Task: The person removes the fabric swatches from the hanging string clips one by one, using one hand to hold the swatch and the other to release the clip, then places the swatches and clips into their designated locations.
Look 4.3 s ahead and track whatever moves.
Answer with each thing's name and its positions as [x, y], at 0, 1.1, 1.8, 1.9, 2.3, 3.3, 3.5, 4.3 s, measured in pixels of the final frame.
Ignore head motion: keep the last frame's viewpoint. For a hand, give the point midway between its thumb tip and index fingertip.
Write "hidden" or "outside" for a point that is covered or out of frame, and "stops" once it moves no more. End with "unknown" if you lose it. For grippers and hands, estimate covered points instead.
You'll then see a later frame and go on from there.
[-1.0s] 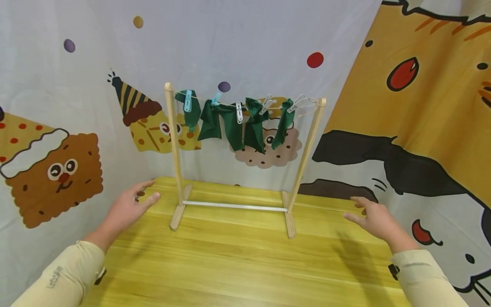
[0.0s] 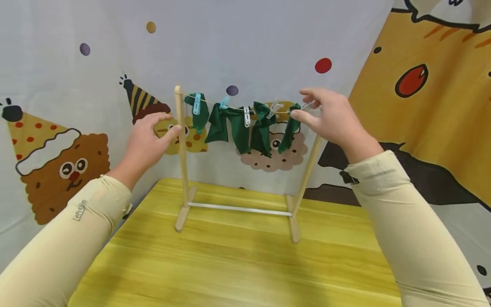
green fabric swatch: [200, 114] [200, 114] [200, 114] [200, 114] [200, 114] [190, 131] stops
light blue clothes clip: [197, 104] [197, 104] [194, 107] [193, 108] [192, 104] [201, 96] [202, 93] [202, 88]
left hand: [177, 123] [181, 116] [181, 117] [181, 117] [184, 117] [192, 113] stops
right hand: [297, 103] [191, 106] unknown

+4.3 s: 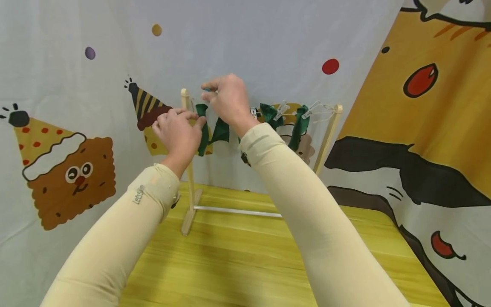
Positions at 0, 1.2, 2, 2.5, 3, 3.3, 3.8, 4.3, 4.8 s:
green fabric swatch: [203, 130] [197, 174] [205, 239] [204, 243] [209, 244] [205, 252] [203, 256] stops
light blue clothes clip: [209, 90] [352, 134] [371, 224] [355, 235] [350, 243] [350, 249] [349, 251] [350, 249] [348, 246]
left hand: [201, 116] [194, 161] [205, 223] [205, 228] [213, 237] [209, 244] stops
right hand: [201, 90] [356, 134] [374, 218] [360, 236] [357, 244] [358, 249] [355, 257] stops

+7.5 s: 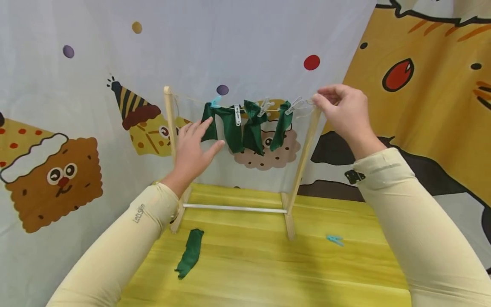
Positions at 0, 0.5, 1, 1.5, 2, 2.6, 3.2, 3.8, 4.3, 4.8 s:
dark green fabric swatch: [209, 124] [209, 122] [206, 123] [205, 128] [206, 127] [202, 127] [197, 156] [195, 195] [213, 222] [220, 254]
light blue clothes clip: [216, 101] [216, 101] [215, 102] [215, 104] [216, 104] [213, 100] [253, 80] [346, 178] [339, 232] [335, 237]
left hand: [218, 130] [212, 117] [201, 108] [200, 111] [200, 115] [198, 112] [199, 139] [202, 182] [219, 208] [221, 234]
right hand: [317, 95] [223, 98] [216, 100] [217, 100] [217, 102] [217, 97] [258, 85] [354, 183] [347, 227] [342, 236]

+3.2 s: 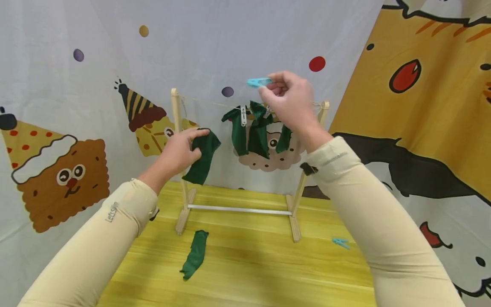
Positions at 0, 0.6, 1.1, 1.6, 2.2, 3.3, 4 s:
dark green fabric swatch: [203, 157] [201, 196] [219, 224] [225, 255] stops
light blue clothes clip: [259, 82] [353, 180] [345, 234] [341, 239] [336, 249] [335, 240] [335, 242]
left hand: [205, 140] [207, 183] [224, 209] [226, 235] [225, 255] stops
right hand: [264, 86] [360, 185] [353, 229] [347, 238] [343, 250] stops

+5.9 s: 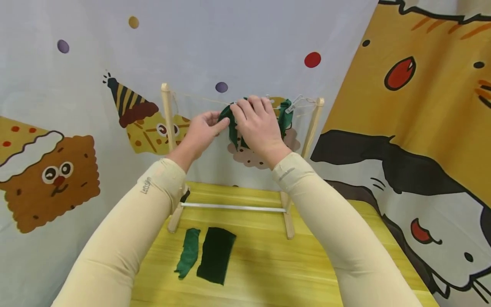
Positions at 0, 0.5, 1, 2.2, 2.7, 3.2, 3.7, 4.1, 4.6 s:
green fabric swatch: [232, 125] [230, 125] [226, 129] [218, 135] [213, 152] [200, 182] [200, 192] [199, 195] [218, 202]
white clothes clip: [237, 109] [237, 105] [237, 101] [234, 97] [256, 95] [337, 151] [352, 187] [351, 203] [348, 218]
left hand: [229, 116] [221, 113] [215, 118] [219, 118] [215, 133] [206, 169] [207, 179] [207, 183] [226, 196]
right hand: [236, 111] [233, 104] [232, 97] [234, 92] [260, 90] [345, 156] [361, 189] [361, 206] [358, 222]

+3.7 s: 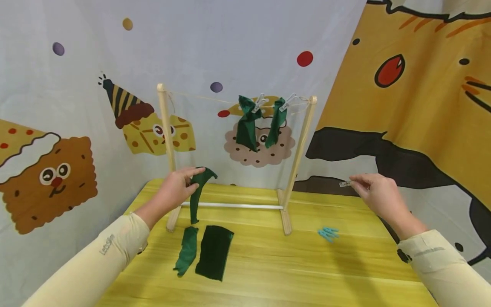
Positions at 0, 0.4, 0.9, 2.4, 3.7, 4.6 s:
green fabric swatch: [196, 191] [196, 193] [215, 200] [245, 259] stops
white clothes clip: [346, 183] [345, 199] [342, 213] [316, 240] stops
left hand: [203, 178] [203, 181] [222, 194] [248, 254] stops
right hand: [354, 185] [354, 201] [352, 217] [323, 244] [322, 247] [323, 248]

